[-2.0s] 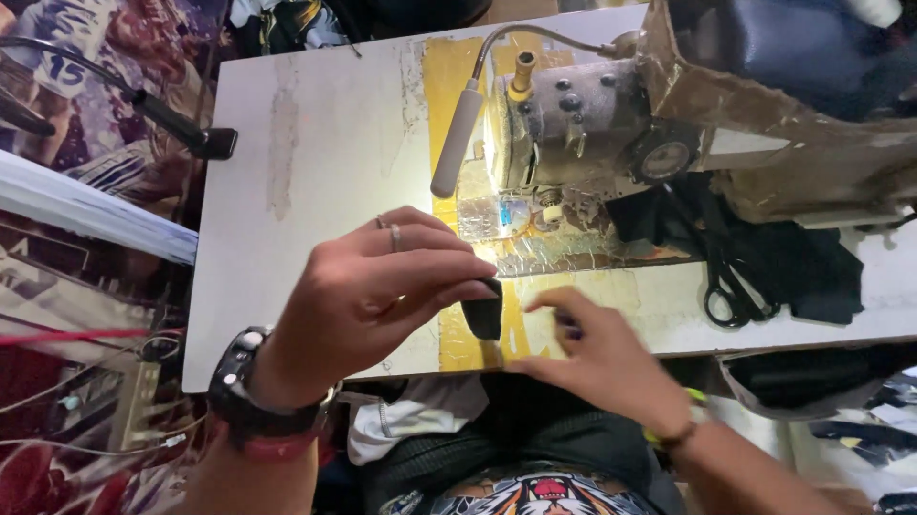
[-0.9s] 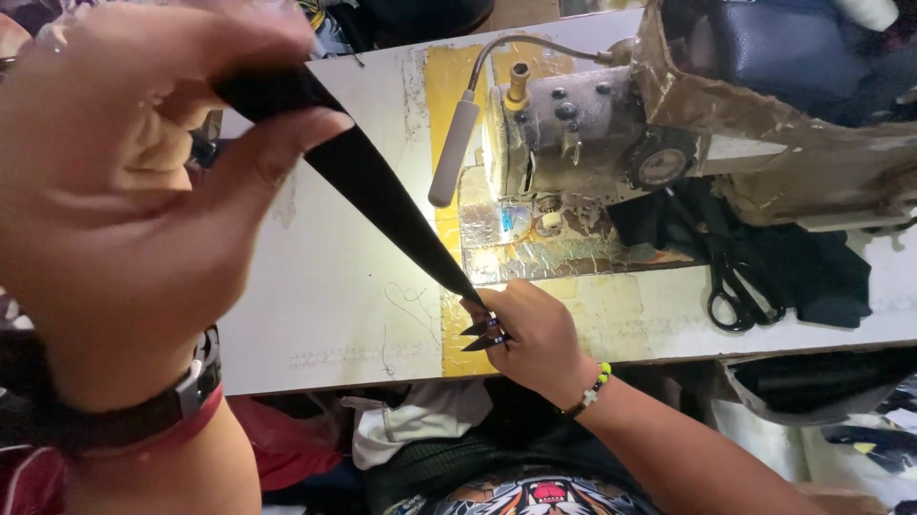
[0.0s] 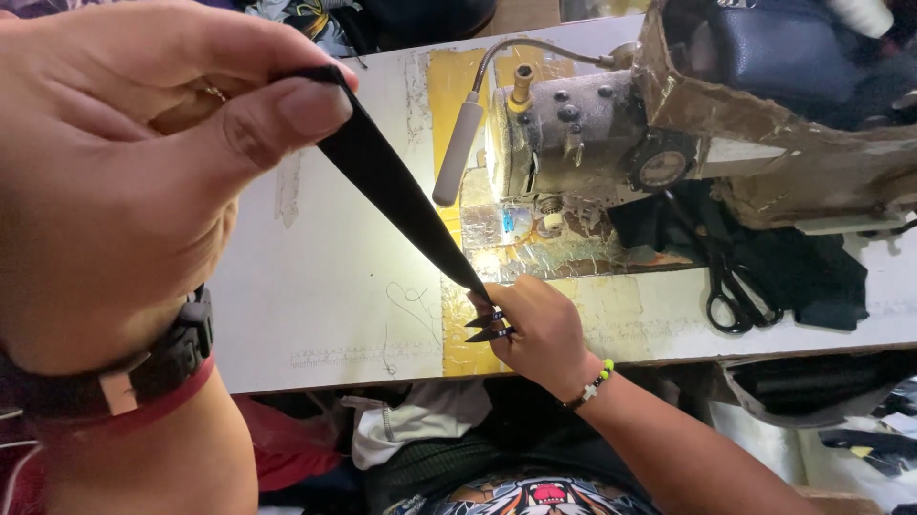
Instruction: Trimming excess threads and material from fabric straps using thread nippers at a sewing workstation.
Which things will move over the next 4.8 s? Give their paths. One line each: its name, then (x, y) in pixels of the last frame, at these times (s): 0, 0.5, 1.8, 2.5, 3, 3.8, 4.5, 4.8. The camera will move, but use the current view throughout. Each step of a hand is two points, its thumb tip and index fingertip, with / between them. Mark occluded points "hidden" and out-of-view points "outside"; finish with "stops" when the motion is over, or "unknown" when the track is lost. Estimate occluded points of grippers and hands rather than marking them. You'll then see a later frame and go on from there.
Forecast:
black fabric strap: (393, 186) (366, 210) (344, 288) (462, 364) (504, 345) (494, 325) (447, 294) (524, 345)
small thread nippers: (491, 326) (506, 337) (597, 279) (615, 311) (554, 340) (537, 325) (620, 265) (637, 238)
left hand: (283, 191)/(288, 143) (236, 155)/(252, 101) (246, 268)/(265, 226) (462, 364)/(483, 336) (509, 335)/(510, 339) (506, 314)/(503, 319) (488, 352)/(491, 341) (507, 342)/(512, 332)
right hand: (490, 305)/(481, 302) (482, 323)/(495, 309) (580, 286)/(581, 264) (594, 321)/(577, 301) (551, 338)/(545, 372) (531, 324)/(558, 355) (598, 276)/(597, 258) (531, 358)/(533, 342)

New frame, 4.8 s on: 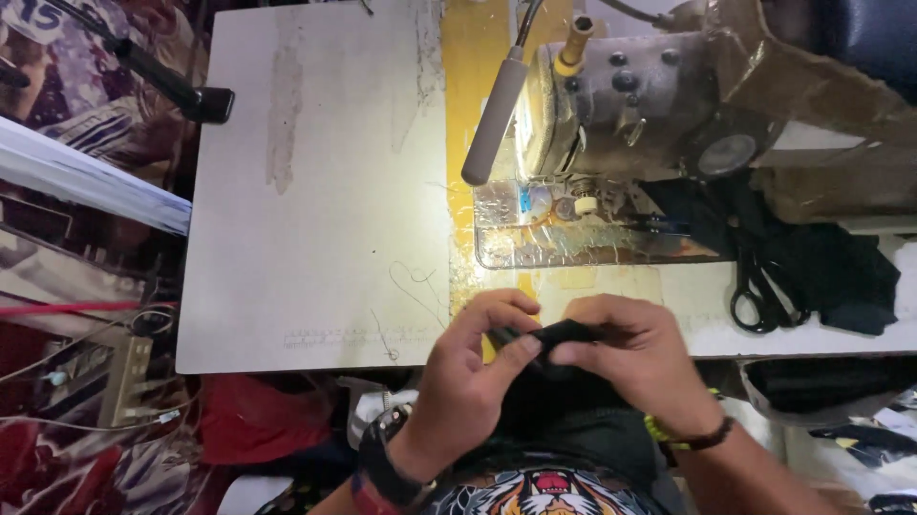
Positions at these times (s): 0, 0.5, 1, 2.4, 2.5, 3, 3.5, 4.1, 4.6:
black fabric strap: (547, 343) (580, 363) (550, 345) (434, 199) (439, 165) (442, 157) stops
left hand: (530, 341)/(535, 330) (571, 363)/(570, 352) (586, 360)/(568, 337) (523, 243)/(513, 201) (523, 230)/(516, 186) (514, 241)/(523, 234) (512, 225)/(518, 219) (518, 223)/(518, 217) (510, 226)/(519, 223)
right hand: (553, 358)/(556, 340) (602, 357)/(600, 307) (586, 334)/(578, 349) (532, 291)/(527, 255) (532, 284)/(527, 245) (528, 285)/(527, 248) (530, 283)/(526, 231) (526, 295)/(527, 230) (768, 249)/(795, 217)

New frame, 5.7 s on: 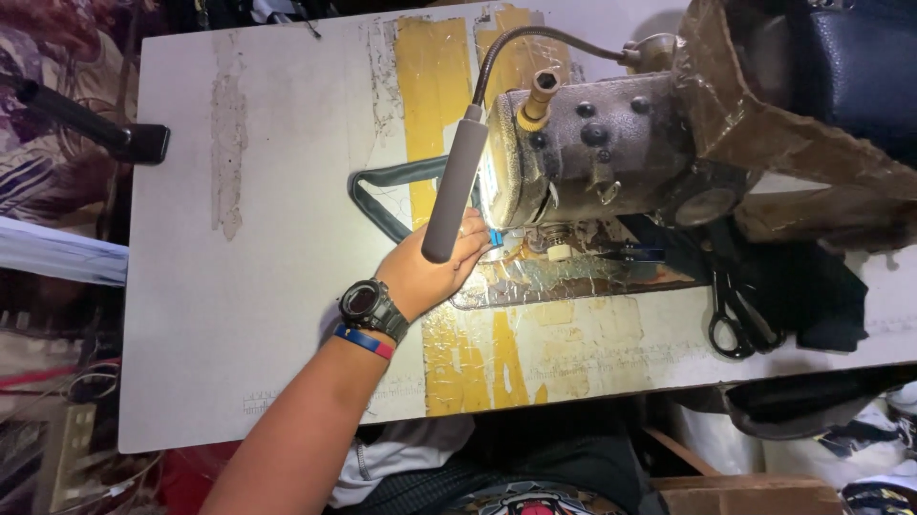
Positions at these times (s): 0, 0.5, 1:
black fabric strap: (396, 176) (398, 176) (387, 236)
left hand: (481, 251)/(482, 245) (482, 249)/(485, 242) (516, 273)/(493, 247)

